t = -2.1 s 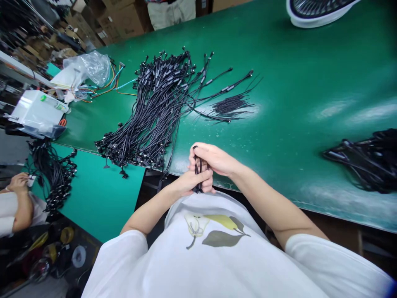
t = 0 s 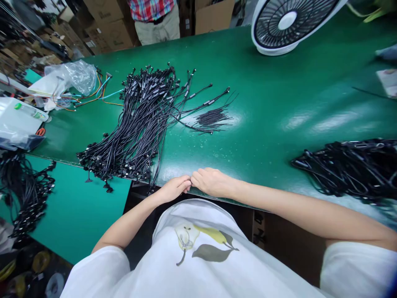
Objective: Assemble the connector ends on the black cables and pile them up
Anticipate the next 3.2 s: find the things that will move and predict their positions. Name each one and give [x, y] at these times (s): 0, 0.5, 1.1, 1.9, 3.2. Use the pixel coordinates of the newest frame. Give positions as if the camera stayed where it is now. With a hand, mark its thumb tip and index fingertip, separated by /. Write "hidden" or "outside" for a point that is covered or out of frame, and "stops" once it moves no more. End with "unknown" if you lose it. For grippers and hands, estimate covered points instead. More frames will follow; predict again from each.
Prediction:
black cable with connectors: [188, 184] [181, 159] [181, 157] [179, 177] [186, 163]
black twist tie: hidden hidden [228, 124] hidden [186, 164]
left hand: [191, 181]/[188, 189] [180, 166]/[182, 173] [182, 161]/[186, 163] [183, 175]/[182, 181] [181, 175]/[188, 184]
right hand: [195, 182]/[198, 184] [227, 100]/[220, 115] [230, 121]/[233, 126] [184, 177]/[181, 176] [187, 164]/[192, 172]

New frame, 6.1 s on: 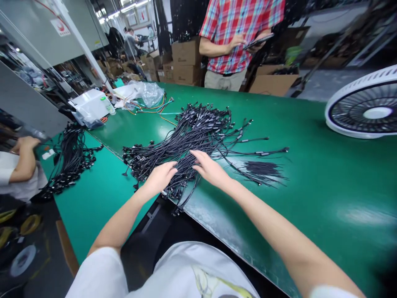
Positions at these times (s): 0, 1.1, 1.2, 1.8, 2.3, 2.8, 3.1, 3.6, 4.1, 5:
black cable with connectors: hidden [196, 189] [217, 193] [217, 170] [212, 177] [226, 199] [233, 206] [229, 217] [233, 220] [241, 210]
left hand: [175, 168]/[178, 163] [192, 202]/[204, 204] [217, 210]/[225, 204] [182, 167]/[192, 165] [196, 170]/[203, 175] [221, 185]/[226, 197] [222, 195]/[221, 213] [226, 206]/[233, 214] [240, 216]/[239, 225] [247, 217]/[240, 222]
right hand: [195, 165]/[190, 153] [278, 195]/[271, 202] [251, 222]/[250, 227] [281, 208]/[267, 199] [257, 213]/[250, 212] [240, 190]/[236, 198] [251, 190]/[241, 197] [234, 193]/[229, 193] [229, 191]/[232, 189] [241, 189]/[236, 196]

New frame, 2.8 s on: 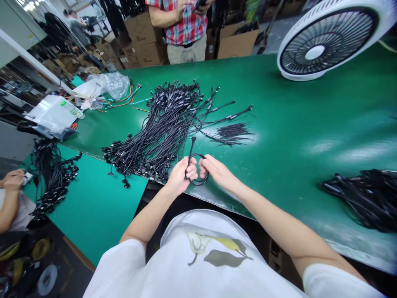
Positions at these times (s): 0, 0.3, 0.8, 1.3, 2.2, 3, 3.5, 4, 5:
black cable with connectors: [196, 166] [203, 170] [204, 180] [205, 181] [214, 171] [200, 155] [209, 164] [200, 183] [195, 180]
black twist tie: hidden hidden hidden hidden hidden [254, 131] [205, 170] hidden hidden
left hand: [189, 156]/[196, 164] [193, 163]/[196, 179] [200, 172]/[209, 177] [208, 176]/[212, 184] [220, 175]/[216, 181] [202, 157]/[206, 159] [207, 170]/[210, 167] [207, 185]/[202, 188] [182, 162]/[202, 180]
right hand: [204, 154]/[204, 162] [212, 151]/[209, 160] [201, 158]/[199, 160] [197, 158]/[200, 156] [209, 154]/[208, 161] [250, 126]/[252, 129] [209, 176]/[207, 176] [205, 186]/[208, 189] [201, 178]/[206, 186]

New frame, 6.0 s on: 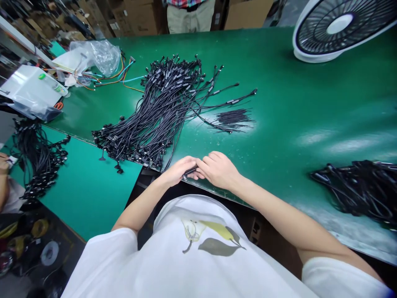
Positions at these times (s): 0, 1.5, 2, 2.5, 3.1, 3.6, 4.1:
black cable with connectors: [193, 170] [305, 156] hidden hidden hidden hidden hidden
black cable with connectors: hidden hidden hidden hidden [132, 130] [115, 112] [178, 156]
left hand: [197, 160]/[199, 163] [215, 154]/[216, 145] [164, 145]/[163, 138] [126, 129]/[126, 128] [121, 147]/[125, 137] [85, 190]/[92, 196] [176, 162]/[181, 156]
right hand: [199, 168]/[198, 163] [301, 160]/[305, 163] unknown

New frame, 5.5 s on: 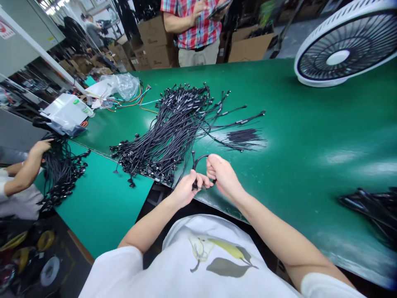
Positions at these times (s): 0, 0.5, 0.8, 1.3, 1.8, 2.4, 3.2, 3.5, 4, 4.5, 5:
black cable with connectors: [198, 168] [205, 178] [210, 181] [218, 183] [230, 181] [209, 170] [208, 172] [214, 167] [209, 172] [207, 180] [207, 182]
black twist tie: hidden hidden hidden hidden hidden hidden hidden [217, 175] [207, 176] hidden hidden
left hand: [194, 167]/[198, 184] [205, 178]/[202, 191] [218, 185]/[216, 196] [217, 178]/[220, 189] [232, 187]/[229, 194] [210, 176]/[212, 184] [211, 177]/[210, 183] [216, 171]/[216, 170] [210, 177]/[211, 181] [209, 182]/[212, 184] [208, 184]/[208, 184]
right hand: [207, 155]/[208, 167] [207, 164]/[203, 168] [210, 160]/[204, 164] [228, 153]/[222, 167] [237, 154]/[235, 165] [247, 137]/[241, 138] [245, 133]/[243, 134] [222, 172]/[219, 175] [213, 181]/[212, 185] [213, 184]/[207, 182] [213, 181]/[211, 183]

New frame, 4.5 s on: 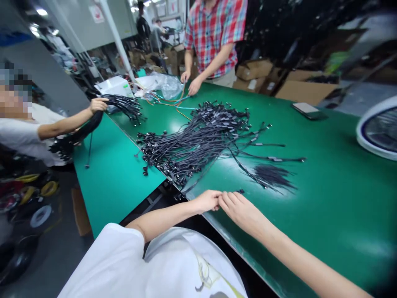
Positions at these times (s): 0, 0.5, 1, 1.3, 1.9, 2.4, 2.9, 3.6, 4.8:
black cable with connectors: [222, 198] [220, 199] [227, 194] [232, 194] [215, 205] [230, 189] [225, 195] [250, 196] hidden
black twist tie: hidden hidden hidden hidden hidden [230, 190] [224, 196] [246, 198] hidden
left hand: [222, 201]/[225, 203] [221, 202]/[222, 202] [217, 185]/[225, 193] [220, 188]/[225, 211] [227, 205]/[222, 208] [232, 194]/[233, 190] [231, 189]/[237, 201] [250, 199]/[238, 205] [199, 169]/[199, 161]
right hand: [228, 204]/[221, 200] [228, 201]/[224, 202] [228, 190]/[229, 199] [234, 201]/[230, 206] [226, 218]/[224, 215] [238, 196]/[233, 201] [228, 199]/[226, 207] [248, 197]/[258, 192] [319, 239]/[299, 231]

